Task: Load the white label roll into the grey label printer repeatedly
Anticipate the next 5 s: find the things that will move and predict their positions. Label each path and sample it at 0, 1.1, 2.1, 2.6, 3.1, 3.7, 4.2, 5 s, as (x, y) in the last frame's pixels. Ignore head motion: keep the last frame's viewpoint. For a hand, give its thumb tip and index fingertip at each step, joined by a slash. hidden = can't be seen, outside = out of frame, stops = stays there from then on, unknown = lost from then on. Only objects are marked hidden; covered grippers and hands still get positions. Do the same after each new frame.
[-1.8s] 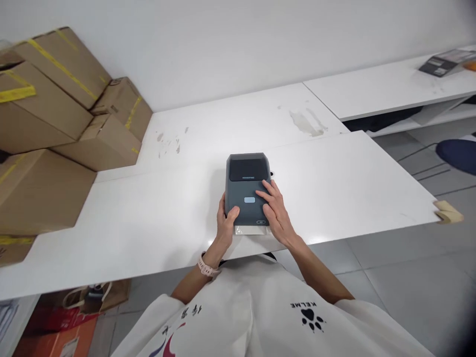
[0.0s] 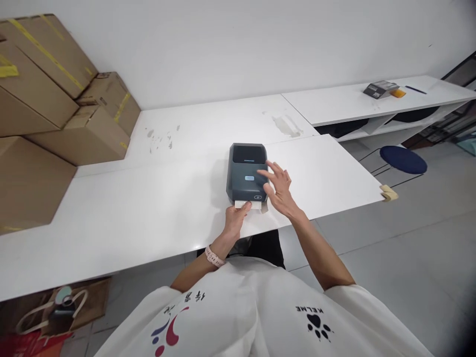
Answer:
grey label printer: (248, 174) (248, 174) (249, 161) stops
large white label roll: hidden hidden (247, 168) (269, 155) (303, 168) stops
small white label roll: hidden hidden hidden hidden hidden (268, 165) (260, 167) (245, 172)
left hand: (253, 202)/(250, 208) (227, 195)/(226, 190) (232, 173)/(230, 163) (232, 173)/(231, 163) (233, 173)/(231, 162) (233, 173)/(231, 162) (233, 173)/(231, 162) (239, 170)/(233, 160)
right hand: (263, 184)/(256, 174) (266, 189)/(273, 170) (248, 147)/(251, 127) (270, 171)/(262, 145) (296, 176)/(300, 158) (267, 172)/(264, 167) unknown

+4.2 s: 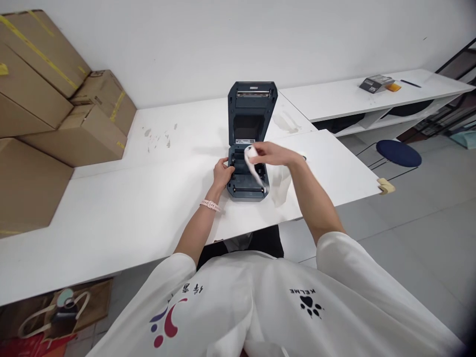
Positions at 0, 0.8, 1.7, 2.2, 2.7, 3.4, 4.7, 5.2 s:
grey label printer: (248, 153) (248, 154) (248, 153) (249, 155) (248, 170) (248, 169) (248, 153) (248, 150)
small white label roll: (260, 164) (245, 168) stops
left hand: (233, 170)/(230, 159) (239, 167)/(232, 157) (242, 169)/(235, 163) (247, 182)/(233, 166) (243, 175)/(238, 168) (249, 200)/(246, 211) (240, 168)/(231, 158) (233, 170)/(233, 158)

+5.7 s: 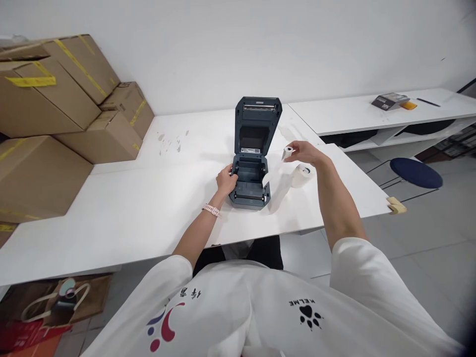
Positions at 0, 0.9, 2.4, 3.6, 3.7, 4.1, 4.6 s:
grey label printer: (251, 161) (251, 162) (251, 161) (250, 176) stops
large white label roll: (301, 176) (306, 166) (248, 174) hidden hidden hidden hidden
small white label roll: (287, 153) (281, 168) stops
right hand: (285, 162)/(287, 153) (295, 168)/(292, 164) (241, 201)/(237, 192) (267, 186)/(260, 170) (266, 188)/(261, 172) (266, 190)/(260, 175) (265, 188)/(259, 180)

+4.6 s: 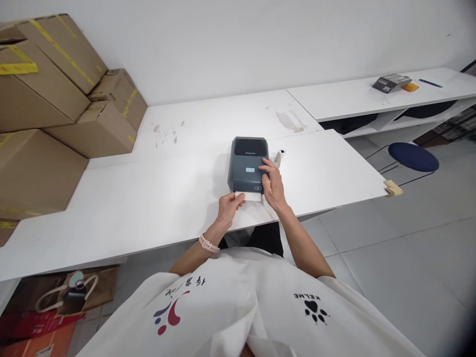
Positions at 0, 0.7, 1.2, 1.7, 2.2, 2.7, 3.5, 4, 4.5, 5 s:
grey label printer: (249, 166) (250, 166) (251, 159) (250, 147) (250, 143) (250, 149) (250, 148) (250, 150) (249, 148) (250, 145)
large white label roll: hidden hidden (249, 163) (249, 163) (246, 160) (315, 147) (299, 161) stops
small white label roll: (280, 156) (280, 156) (280, 156) (280, 156) (280, 156) (280, 156) (280, 156) (283, 149) (253, 163) (246, 163)
left hand: (247, 194)/(244, 202) (226, 181)/(229, 172) (220, 156)/(229, 148) (234, 167)/(233, 158) stops
right hand: (265, 176)/(258, 168) (270, 183)/(269, 170) (273, 161)/(278, 140) (264, 97)/(281, 68) (247, 171)/(241, 156) (309, 163)/(306, 138) (287, 146)/(288, 140) (282, 154)/(279, 150) (253, 166)/(247, 164) (248, 167)/(247, 164)

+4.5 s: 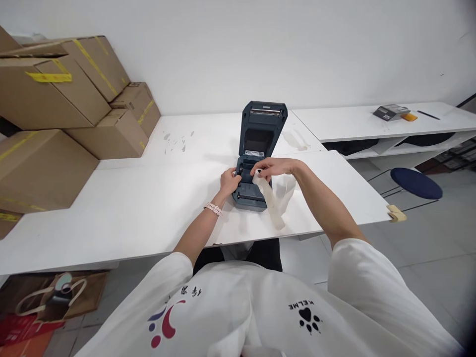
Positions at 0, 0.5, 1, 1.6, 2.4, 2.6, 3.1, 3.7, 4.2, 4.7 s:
grey label printer: (254, 162) (256, 159) (256, 159) (256, 162) (255, 163) (255, 170) (253, 179) (253, 179) (254, 179) (255, 165)
left hand: (238, 178)/(240, 170) (239, 178)/(239, 170) (239, 178)/(239, 169) (246, 177)/(240, 169) (250, 197)/(235, 180) (236, 183)/(233, 180) (247, 182)/(245, 178) (252, 209)/(248, 216) (223, 189)/(228, 192) (246, 174)/(240, 168)
right hand: (257, 179)/(252, 176) (253, 179)/(252, 177) (250, 180)/(248, 174) (248, 197)/(244, 190) (289, 106)/(276, 105) (295, 134)/(273, 136) (264, 186)/(260, 175) (263, 188)/(258, 181) (261, 195)/(265, 179) (275, 129)/(291, 106)

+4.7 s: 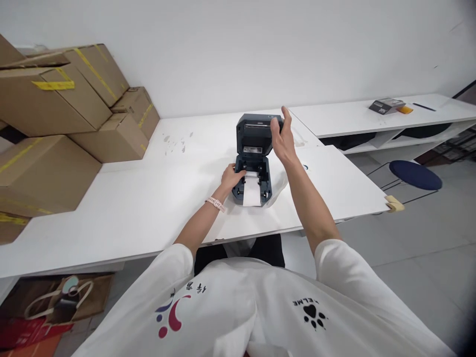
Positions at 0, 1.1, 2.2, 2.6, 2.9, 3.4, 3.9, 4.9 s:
grey label printer: (253, 162) (254, 158) (253, 159) (253, 160) (253, 152) (252, 154) (254, 158) (254, 159)
large white label roll: (304, 169) (304, 169) (302, 172) (269, 152) (250, 164) (250, 170) stops
small white label roll: (251, 176) (284, 153) (278, 168) stops
left hand: (245, 171)/(239, 165) (238, 175)/(240, 165) (237, 175)/(239, 165) (237, 175)/(238, 165) (237, 175)/(239, 165) (237, 175)/(238, 165) (238, 175)/(238, 164) (248, 188)/(236, 175)
right hand: (269, 125)/(284, 102) (280, 161)/(274, 151) (297, 179)/(299, 167) (266, 169)/(263, 155) (257, 176)/(252, 161) (255, 179)/(252, 169) (244, 195)/(242, 184) (283, 129)/(284, 119)

